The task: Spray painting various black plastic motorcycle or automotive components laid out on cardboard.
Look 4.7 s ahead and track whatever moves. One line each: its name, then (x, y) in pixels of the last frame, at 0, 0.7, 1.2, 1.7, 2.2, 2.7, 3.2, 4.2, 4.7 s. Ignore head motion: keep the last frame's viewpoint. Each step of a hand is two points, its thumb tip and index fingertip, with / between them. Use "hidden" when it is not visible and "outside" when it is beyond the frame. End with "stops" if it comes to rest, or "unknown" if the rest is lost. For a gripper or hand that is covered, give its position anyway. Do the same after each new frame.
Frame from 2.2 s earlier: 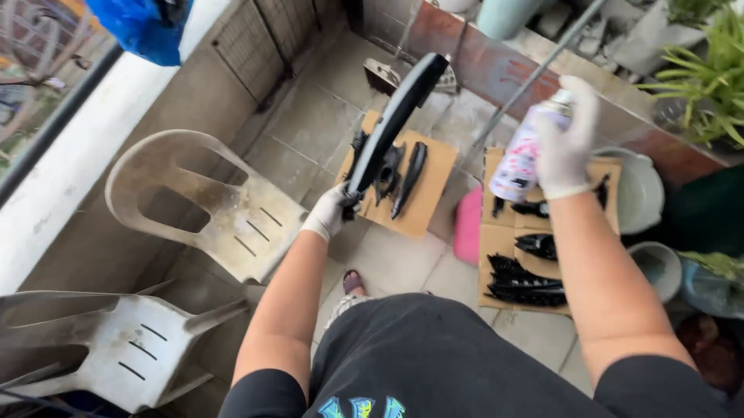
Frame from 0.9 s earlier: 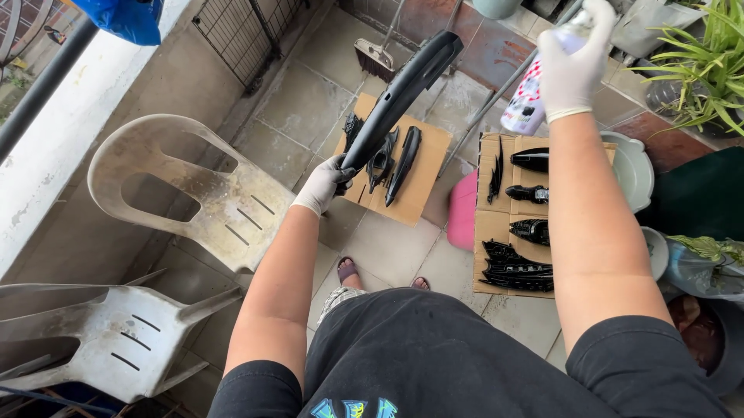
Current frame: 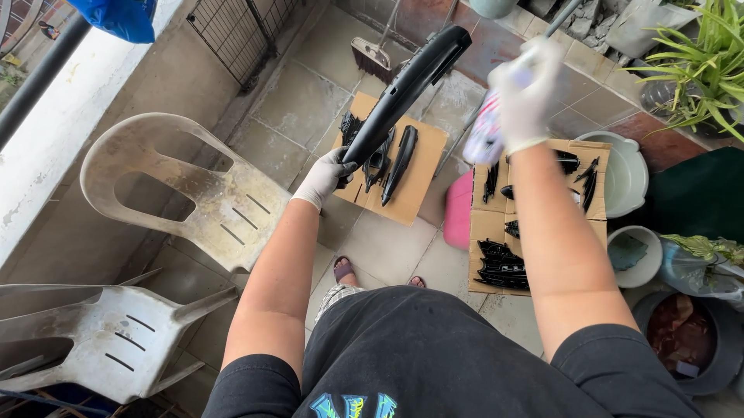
long black plastic fairing piece: (405, 93) (418, 81) (466, 102) (440, 134) (396, 157) (370, 182) (376, 183) (404, 168) (405, 156)
spray paint can: (498, 116) (579, 80) (479, 245) (614, 136) (440, 295) (480, 210) (450, 242) (551, 157) (456, 287)
left hand: (354, 167)/(357, 148) (364, 159)/(364, 144) (411, 179)/(408, 161) (389, 213)/(384, 187) (353, 230)/(345, 202) (322, 253)/(319, 225) (327, 246)/(319, 218) (344, 237)/(339, 209) (337, 229)/(337, 201)
right hand: (502, 78)/(522, 54) (586, 25)/outside (453, 221)/(461, 188) (632, 92)/(669, 69) (412, 272)/(408, 238) (479, 168)/(494, 150) (436, 201)/(448, 180) (553, 116)/(580, 90) (431, 263)/(425, 227)

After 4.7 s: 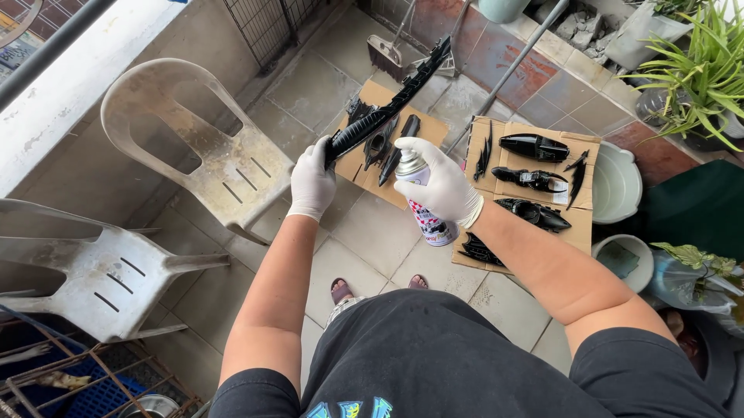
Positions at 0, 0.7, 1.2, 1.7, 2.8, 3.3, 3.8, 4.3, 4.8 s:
long black plastic fairing piece: (395, 102) (389, 104) (387, 104) (390, 96) (392, 98) (393, 97) (360, 107) (373, 147) (367, 132)
spray paint can: (424, 202) (425, 177) (502, 91) (385, 196) (473, 104) (402, 223) (487, 226) (491, 184) (490, 143)
left hand: (326, 167)/(329, 138) (319, 164)/(322, 136) (328, 164)/(325, 134) (338, 161)/(336, 135) (358, 163)/(348, 152) (359, 166)/(356, 158) (337, 201)/(339, 191) (314, 204)/(319, 180) (305, 191)/(310, 167)
right hand: (403, 177)/(400, 142) (407, 143)/(417, 132) (502, 56)/(525, 26) (362, 180)/(363, 141) (465, 62)/(478, 40) (376, 206)/(380, 164) (483, 199)/(507, 165) (492, 152)/(509, 113) (468, 112)/(484, 62)

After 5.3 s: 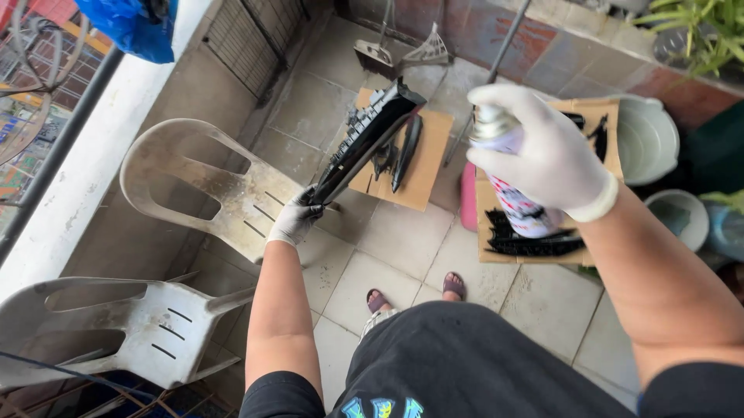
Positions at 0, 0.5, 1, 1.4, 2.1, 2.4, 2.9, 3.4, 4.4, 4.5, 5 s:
long black plastic fairing piece: (370, 139) (363, 139) (358, 144) (349, 172) (322, 177) (326, 192) (326, 180) (325, 130) (381, 90) (384, 86) (449, 68)
spray paint can: (513, 174) (522, 166) (543, 219) (549, 239) (525, 233) (510, 228) (514, 229) (465, 239) (448, 240) (452, 238) (514, 239)
left hand: (322, 209)/(321, 185) (317, 209)/(317, 183) (311, 212)/(311, 187) (317, 228)/(314, 193) (335, 241)/(339, 234) (340, 253)/(339, 252) (339, 248)/(330, 239) (354, 221)/(353, 224) (417, 198)/(401, 181) (419, 201)/(404, 179) (399, 185)/(406, 170)
right hand: (476, 147)/(478, 94) (484, 145)/(484, 83) (517, 195)/(521, 132) (537, 214)/(543, 160) (515, 202)/(518, 165) (496, 194)/(497, 157) (500, 197)/(503, 162) (463, 215)/(441, 184) (442, 225)/(405, 191) (448, 224)/(411, 189) (494, 221)/(442, 192)

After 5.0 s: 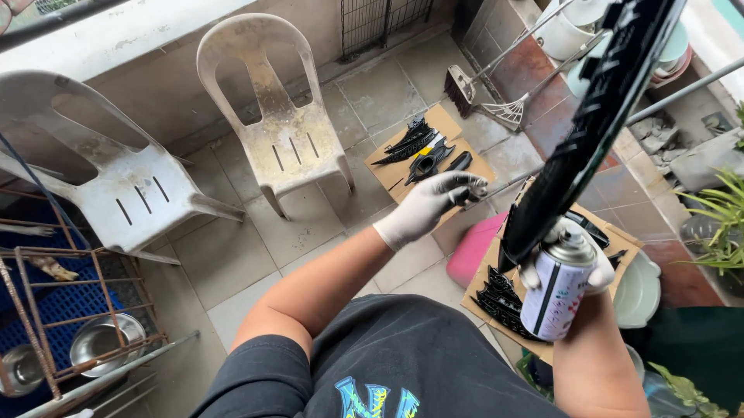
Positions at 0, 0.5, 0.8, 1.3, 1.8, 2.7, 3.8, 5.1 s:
long black plastic fairing piece: (599, 116) (471, 112) (476, 155) (452, 176) (443, 184) (423, 207) (428, 211) (335, 149)
spray paint can: (558, 284) (545, 273) (557, 229) (530, 214) (539, 209) (538, 211) (535, 203) (494, 227)
left hand: (471, 189)/(484, 181) (396, 116)/(407, 107) (258, 78)/(262, 69) (316, 167)/(327, 169) (292, 192)/(289, 209) (317, 228)/(309, 232) (338, 246)/(346, 255) (328, 173)/(330, 166)
right hand: (552, 260)/(513, 214) (522, 275)/(519, 234) (545, 215)/(564, 202) (522, 200)/(534, 198) (502, 201)/(515, 203) (488, 222)/(488, 208) (497, 221)/(486, 201) (482, 219)/(490, 186)

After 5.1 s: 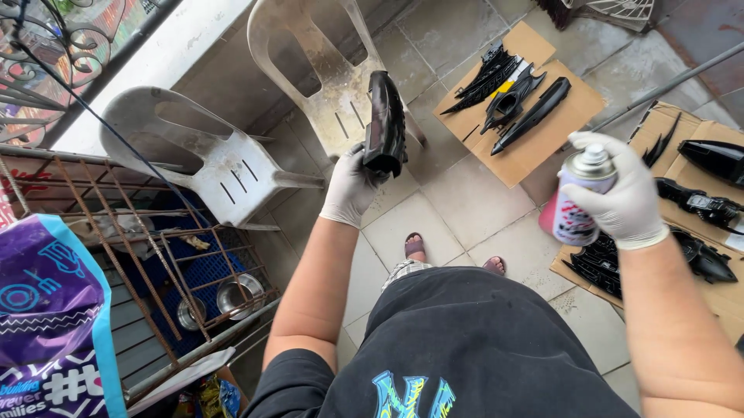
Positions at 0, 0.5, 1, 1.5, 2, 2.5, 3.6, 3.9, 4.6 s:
long black plastic fairing piece: (385, 122) (393, 104) (398, 117) (444, 127) (435, 124) (450, 126) (427, 133) (451, 135) (431, 115)
spray paint can: (584, 197) (531, 208) (526, 218) (527, 214) (509, 205) (488, 215) (545, 225) (535, 222) (444, 163)
left hand: (380, 150)/(382, 141) (380, 133)/(376, 128) (397, 149)/(393, 140) (361, 164)/(389, 155) (365, 158)/(388, 158) (401, 173)/(421, 166) (436, 192)/(441, 198) (433, 166)/(437, 146) (389, 126)/(405, 136)
right hand: (567, 188)/(579, 144) (504, 203)/(515, 160) (501, 211)/(515, 167) (534, 198)/(524, 149) (519, 190)/(502, 132) (475, 210)/(473, 157) (547, 206)/(554, 170) (540, 198)/(541, 158) (424, 151)/(460, 93)

